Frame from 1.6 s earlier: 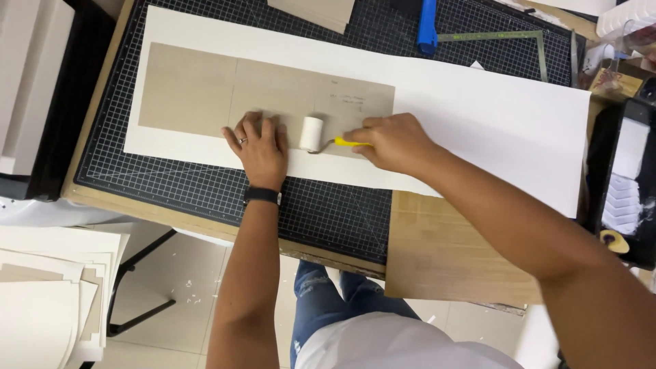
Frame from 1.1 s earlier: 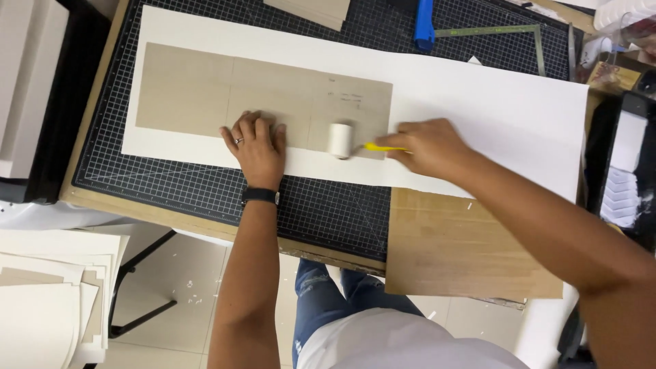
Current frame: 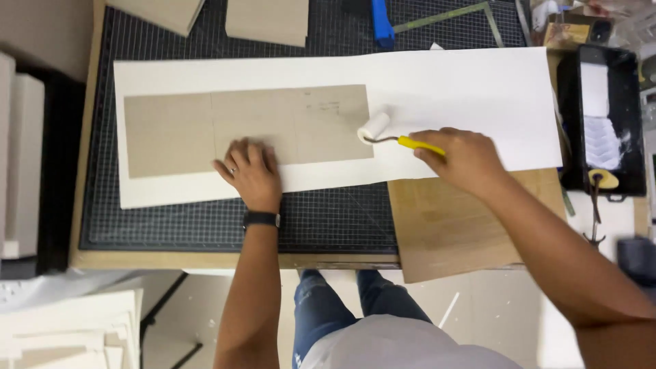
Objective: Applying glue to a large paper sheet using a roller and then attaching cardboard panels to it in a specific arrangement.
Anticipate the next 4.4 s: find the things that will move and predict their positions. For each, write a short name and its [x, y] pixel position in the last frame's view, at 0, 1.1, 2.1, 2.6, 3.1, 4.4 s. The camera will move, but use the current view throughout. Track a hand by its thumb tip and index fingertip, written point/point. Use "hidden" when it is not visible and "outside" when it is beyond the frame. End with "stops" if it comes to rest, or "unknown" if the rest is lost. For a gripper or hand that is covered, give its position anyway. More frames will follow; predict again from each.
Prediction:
small paint roller with yellow handle: [401, 139] [356, 170] [287, 159] [269, 131] [257, 175] [622, 160]
left hand: [269, 147]/[257, 149] [273, 161]/[260, 145] [262, 164]/[260, 150] [229, 160]/[222, 147] [225, 163]/[211, 148] [221, 164]/[213, 152]
right hand: [421, 153]/[413, 140] [363, 191]/[365, 176] [292, 177]/[299, 167] [272, 153]/[281, 142] [265, 201]/[272, 188] [627, 171]/[629, 164]

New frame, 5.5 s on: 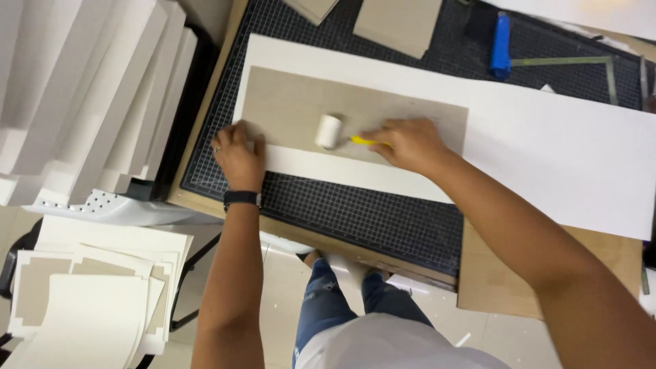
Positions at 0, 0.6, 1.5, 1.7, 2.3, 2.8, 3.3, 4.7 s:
small paint roller with yellow handle: [355, 139] [327, 118] [309, 99] [269, 93] [275, 78] [268, 74] [286, 76] [313, 136]
right hand: [372, 148]/[367, 140] [344, 126]/[336, 117] [326, 100]/[317, 95] [287, 97]/[276, 91] [291, 82]/[281, 76] [285, 75]/[275, 70] [303, 77]/[294, 70] [330, 143]/[322, 136]

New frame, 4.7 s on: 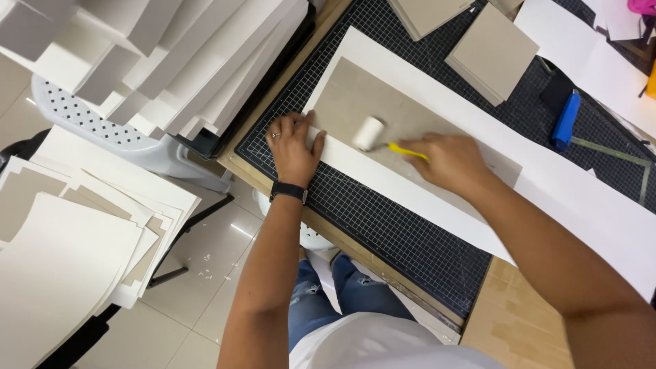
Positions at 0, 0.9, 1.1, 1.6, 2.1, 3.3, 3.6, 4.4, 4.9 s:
small paint roller with yellow handle: [393, 147] [337, 124] [352, 129] [386, 152] [441, 187] [499, 198] [414, 134] [393, 141] [428, 165]
left hand: [322, 134]/[312, 114] [316, 150]/[295, 122] [316, 150]/[295, 122] [315, 150]/[296, 123] [314, 152]/[295, 125] [320, 152]/[298, 120] stops
right hand: [409, 159]/[400, 149] [354, 133]/[344, 125] [367, 139]/[360, 130] [402, 166]/[394, 156] [457, 200]/[450, 190] [518, 213]/[506, 198] [430, 146]/[419, 133] [409, 153]/[399, 143] [444, 179]/[438, 167]

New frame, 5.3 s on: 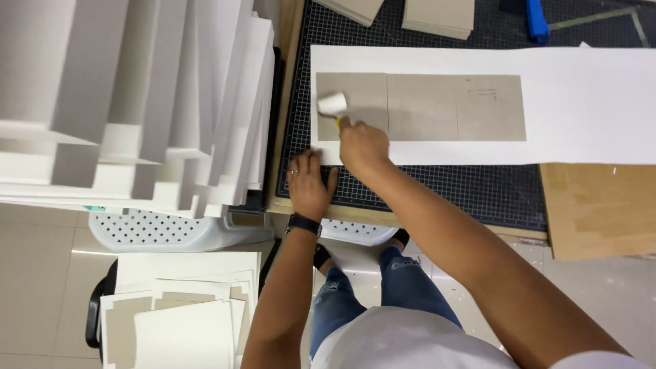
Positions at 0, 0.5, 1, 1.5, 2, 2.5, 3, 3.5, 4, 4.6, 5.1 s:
small paint roller with yellow handle: [337, 120] [333, 129] [352, 143] [378, 118] [395, 89] [393, 88] [451, 93] [448, 79] [484, 81] [530, 103] [507, 113]
left hand: [336, 170]/[321, 153] [328, 176]/[321, 167] [324, 177]/[320, 169] [324, 176]/[320, 168] [323, 176]/[319, 168] [323, 176]/[318, 168] [323, 176]/[319, 166] stops
right hand: [346, 137]/[346, 125] [339, 145]/[342, 141] [363, 159]/[367, 157] [382, 137]/[384, 127] [400, 103]/[402, 99] [397, 103]/[397, 98] [468, 98]/[456, 88] [469, 81]/[452, 73] [501, 85]/[486, 76] [554, 105]/[536, 100] [527, 118]/[511, 110]

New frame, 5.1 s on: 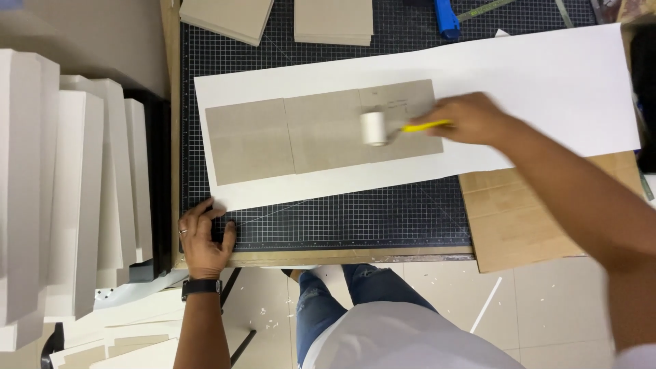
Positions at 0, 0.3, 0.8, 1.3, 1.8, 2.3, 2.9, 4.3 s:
small paint roller with yellow handle: [406, 128] [458, 139] [291, 164] [458, 137] [387, 153] [458, 144] [265, 175] [439, 142]
left hand: [229, 221]/[222, 216] [228, 223]/[219, 215] [230, 223]/[220, 217] [233, 222]/[222, 212] [233, 221]/[221, 208] [231, 222]/[219, 208] [227, 222]/[213, 207] [242, 201]/[206, 175]
right hand: [426, 132]/[410, 124] [486, 141]/[461, 134] [312, 167]/[295, 163] [483, 139]/[466, 135] [407, 156]/[390, 152] [481, 147]/[464, 142] [285, 177]/[272, 175] [442, 161]/[447, 144]

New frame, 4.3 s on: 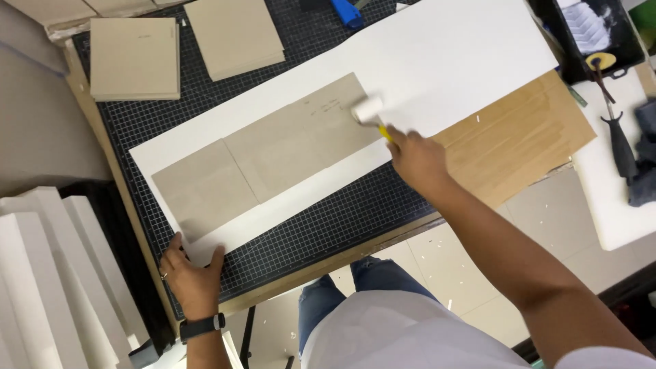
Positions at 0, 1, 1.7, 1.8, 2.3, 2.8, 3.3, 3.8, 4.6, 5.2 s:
small paint roller with yellow handle: [381, 128] [595, 51] hidden hidden hidden hidden hidden hidden hidden hidden
square grey cardboard panel: [205, 192] [205, 192] [212, 189] [210, 193] [212, 200] [190, 189] [190, 179] [212, 189] stops
left hand: [221, 248]/[177, 237] [186, 234]/[164, 227] [182, 231]/[176, 222] [178, 235]/[170, 226] [174, 247]/[170, 233] [141, 242]/[116, 221] [142, 230]/[123, 204] [167, 221]/[169, 205] [172, 220]/[171, 204] [176, 219]/[174, 204]
right hand: [391, 145]/[390, 128] [578, 45]/[602, 27] [320, 177]/[312, 167] [303, 188]/[293, 178] [247, 187]/[235, 178] [228, 181]/[226, 179] [234, 166]/[234, 166] [248, 183]/[241, 174] [248, 178]/[242, 171] [248, 176]/[245, 171]

